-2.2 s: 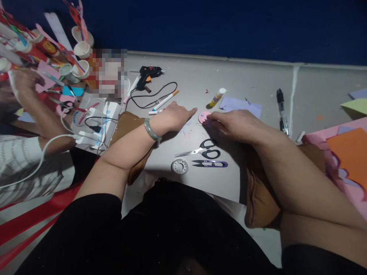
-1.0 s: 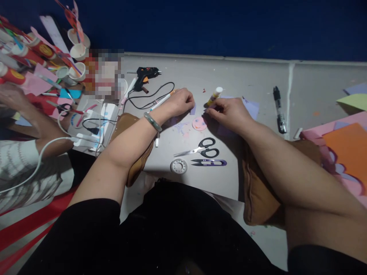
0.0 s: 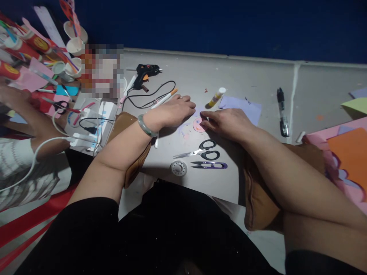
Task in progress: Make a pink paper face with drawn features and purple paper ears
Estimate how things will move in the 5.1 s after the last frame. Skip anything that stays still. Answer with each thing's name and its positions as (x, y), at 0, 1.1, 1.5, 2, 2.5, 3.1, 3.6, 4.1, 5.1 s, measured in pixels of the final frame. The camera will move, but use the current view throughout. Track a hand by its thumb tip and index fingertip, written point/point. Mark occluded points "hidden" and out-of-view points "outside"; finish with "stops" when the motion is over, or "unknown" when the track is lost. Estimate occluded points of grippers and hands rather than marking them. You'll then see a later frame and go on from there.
yellow glue stick: (216, 98) (220, 93) (219, 105) (215, 105) (225, 98) (219, 101) (220, 100) (229, 95) (217, 101)
left hand: (184, 115)/(189, 120) (188, 112)/(203, 108) (188, 117)/(204, 107) (191, 116)/(205, 107) (192, 118)/(205, 107) (192, 120)/(206, 108) (193, 118)/(207, 107) (191, 113)/(210, 101) (189, 113)/(200, 114)
right hand: (200, 122)/(198, 120) (214, 99)/(213, 96) (215, 108)/(209, 103) (208, 110)/(208, 105) (216, 101)/(215, 99) (211, 105)/(211, 103) (210, 101)/(210, 100) (222, 93)/(218, 94) (210, 104)/(208, 101)

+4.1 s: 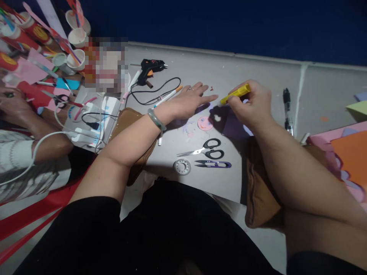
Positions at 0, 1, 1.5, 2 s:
yellow glue stick: (236, 94) (223, 99) (221, 101) (213, 105)
left hand: (195, 111)/(215, 99) (194, 111)/(204, 113) (190, 116)/(199, 115) (191, 113)/(199, 114)
right hand: (228, 92)/(224, 92) (215, 102)/(213, 99) (212, 104)/(211, 102) (205, 108)/(205, 106)

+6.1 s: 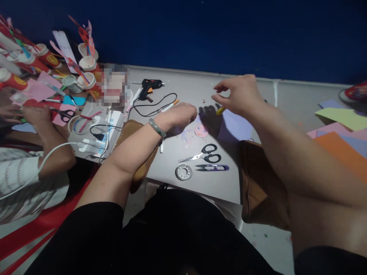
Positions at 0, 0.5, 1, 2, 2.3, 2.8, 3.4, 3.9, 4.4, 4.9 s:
pink paper face: (201, 131) (201, 131) (201, 131) (201, 131) (201, 131) (200, 132) (208, 113) (214, 111) (211, 96) (206, 87)
tiny orange paper mouth: (204, 101) hidden hidden hidden hidden hidden hidden hidden (206, 103) (201, 94)
right hand: (212, 95)/(210, 92) (197, 100)/(205, 99) (197, 126)/(198, 129) (204, 127)/(203, 126) (204, 128)/(202, 127) (201, 129)/(204, 131) (204, 109)/(207, 106) (211, 103)/(213, 107) (218, 98)/(213, 101) (208, 112)/(206, 113)

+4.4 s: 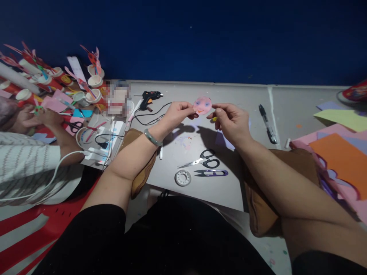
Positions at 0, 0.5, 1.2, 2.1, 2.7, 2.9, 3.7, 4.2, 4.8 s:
pink paper face: (202, 105) (197, 98) (196, 98) (196, 99) (196, 97) (196, 97) (203, 101) (203, 101) (198, 95)
purple paper ear: (198, 125) (198, 125) (198, 125) (198, 123) (198, 123) (197, 118) (200, 119) (201, 119) (202, 108)
tiny orange paper mouth: (201, 111) (195, 103) (196, 103) (198, 104) (196, 103) (196, 103) (202, 109) (202, 109) (196, 102)
left hand: (198, 109)/(196, 114) (192, 102)/(191, 108) (193, 102)/(190, 108) (193, 104)/(191, 109) (193, 102)/(190, 106) (194, 102)/(189, 107) (204, 106)/(195, 109) (200, 105)/(194, 109) (196, 101)/(193, 104)
right hand: (211, 107)/(207, 109) (204, 119)/(202, 120) (200, 128)/(196, 128) (197, 121)/(196, 121) (199, 123)/(197, 124) (194, 119)/(200, 121) (191, 116)/(198, 121) (192, 108)/(197, 118) (198, 109)/(206, 110)

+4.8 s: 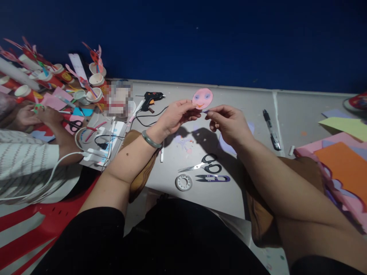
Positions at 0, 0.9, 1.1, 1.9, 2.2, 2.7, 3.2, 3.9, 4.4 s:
pink paper face: (202, 99) (213, 126) (216, 126) (217, 125) (216, 126) (213, 130) (211, 129) stops
purple paper ear: (206, 112) (217, 113) (219, 112) (221, 108) (220, 108) (212, 113) stops
tiny orange paper mouth: (200, 105) (210, 132) (213, 133) (213, 130) (213, 131) (210, 134) (207, 134) stops
left hand: (199, 104)/(197, 107) (207, 124)/(200, 129) (211, 125)/(205, 130) (217, 125)/(206, 131) (221, 129)/(205, 133) (220, 126)/(206, 129) (206, 125)/(203, 131) stops
right hand: (201, 112)/(209, 114) (211, 110)/(224, 109) (211, 111)/(223, 110) (216, 101)/(228, 104) (218, 102)/(223, 105) (209, 108)/(215, 111) (201, 115)/(214, 114) (204, 115)/(214, 114) (203, 123)/(213, 114)

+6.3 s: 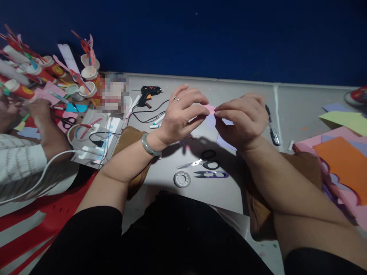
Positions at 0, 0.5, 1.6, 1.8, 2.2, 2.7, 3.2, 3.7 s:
pink paper face: (210, 109) (202, 120) (202, 128) (195, 107) (195, 110) (199, 114) (199, 113) (200, 116)
purple paper ear: (210, 120) (206, 102) (209, 112) (194, 88) (196, 90) (199, 96) (198, 95) (197, 100)
purple paper ear: hidden hidden hidden hidden (192, 123) (200, 117) (210, 109) (214, 107)
tiny orange paper mouth: hidden (200, 125) (198, 132) (191, 112) (192, 115) (196, 119) (196, 119) (197, 122)
left hand: (210, 112)/(203, 116) (217, 111)/(198, 117) (209, 120)/(198, 122) (199, 97)/(187, 105) (199, 98)/(187, 107) (206, 105)/(191, 110) (213, 105)/(193, 108) (211, 110)/(194, 111)
right hand: (207, 111)/(212, 115) (199, 112)/(208, 117) (206, 101)/(212, 111) (201, 108)/(204, 110) (194, 123)/(191, 122) (192, 118)/(189, 117) (203, 104)/(212, 104) (210, 99)/(222, 97)

